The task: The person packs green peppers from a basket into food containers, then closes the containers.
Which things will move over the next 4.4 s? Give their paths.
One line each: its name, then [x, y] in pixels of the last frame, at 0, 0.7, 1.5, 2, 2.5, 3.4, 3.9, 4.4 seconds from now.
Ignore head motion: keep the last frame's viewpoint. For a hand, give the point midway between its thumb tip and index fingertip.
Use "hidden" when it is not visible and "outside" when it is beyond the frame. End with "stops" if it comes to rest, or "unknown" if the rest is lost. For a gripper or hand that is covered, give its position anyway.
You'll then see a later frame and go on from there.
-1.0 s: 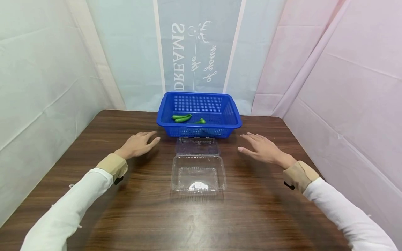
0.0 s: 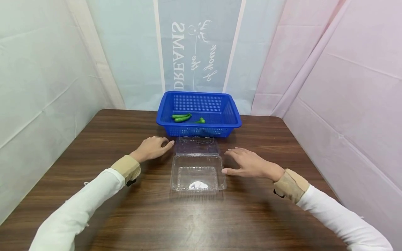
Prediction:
clear plastic clamshell container: [198, 165] [198, 165] [197, 165] [197, 165] [197, 165] [197, 167] [195, 163] [190, 155]
left hand: [172, 143] [176, 147] [179, 147] [178, 147] [178, 148] [175, 157] [173, 151] [168, 148]
right hand: [228, 163] [225, 169] [225, 172] [225, 174] [225, 174] [225, 179] [223, 173] [222, 168]

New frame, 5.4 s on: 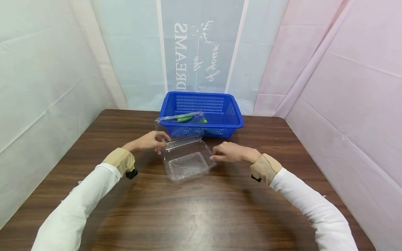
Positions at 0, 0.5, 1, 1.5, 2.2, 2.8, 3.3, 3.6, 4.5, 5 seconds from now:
right hand: [216, 161] [216, 159] [215, 161] [215, 157] [212, 132] [213, 117] [211, 119] [212, 123] [213, 124] [215, 124]

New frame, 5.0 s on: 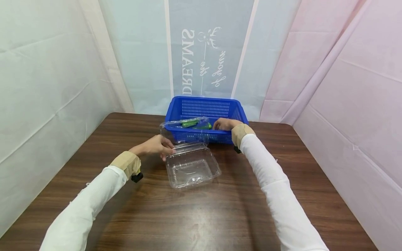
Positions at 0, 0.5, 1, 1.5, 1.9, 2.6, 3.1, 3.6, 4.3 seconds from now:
green pepper: hidden hidden [217, 125] [218, 117] [221, 115] [216, 121] [205, 133] [195, 154] [192, 164]
right hand: [220, 129] [221, 129] [219, 126] [218, 119] [220, 116] [216, 122] [206, 136] [194, 157] [193, 166]

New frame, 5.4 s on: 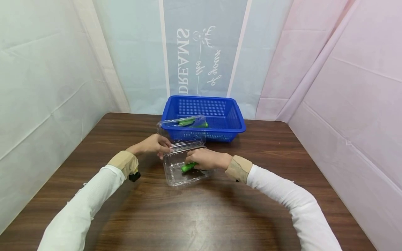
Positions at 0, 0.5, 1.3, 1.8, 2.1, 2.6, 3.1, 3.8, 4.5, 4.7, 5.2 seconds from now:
right hand: [193, 168] [193, 169] [191, 159] [196, 138] [203, 128] [211, 115] [211, 118] [213, 127] stops

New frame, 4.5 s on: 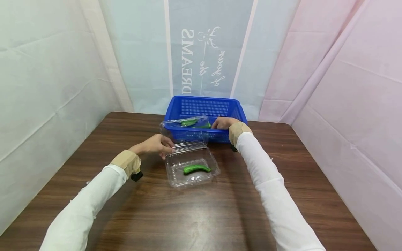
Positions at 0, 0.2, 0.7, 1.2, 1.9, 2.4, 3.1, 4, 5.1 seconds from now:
green pepper: hidden hidden hidden hidden [216, 126] [213, 125] [217, 118] [214, 127] [191, 152]
right hand: [217, 129] [217, 129] [217, 129] [217, 128] [216, 125] [215, 123] [220, 117] [217, 127] [194, 156]

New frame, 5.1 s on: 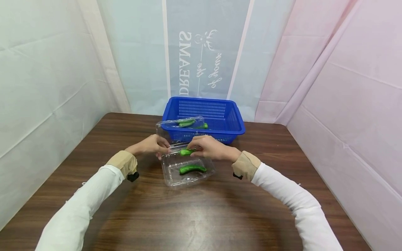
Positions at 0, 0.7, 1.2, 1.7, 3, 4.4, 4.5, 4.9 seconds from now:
green pepper: [189, 152] [188, 159] [188, 161] [189, 163] [192, 163] stops
right hand: [191, 155] [191, 162] [191, 163] [192, 165] [206, 138] [210, 123] [209, 124] [210, 126]

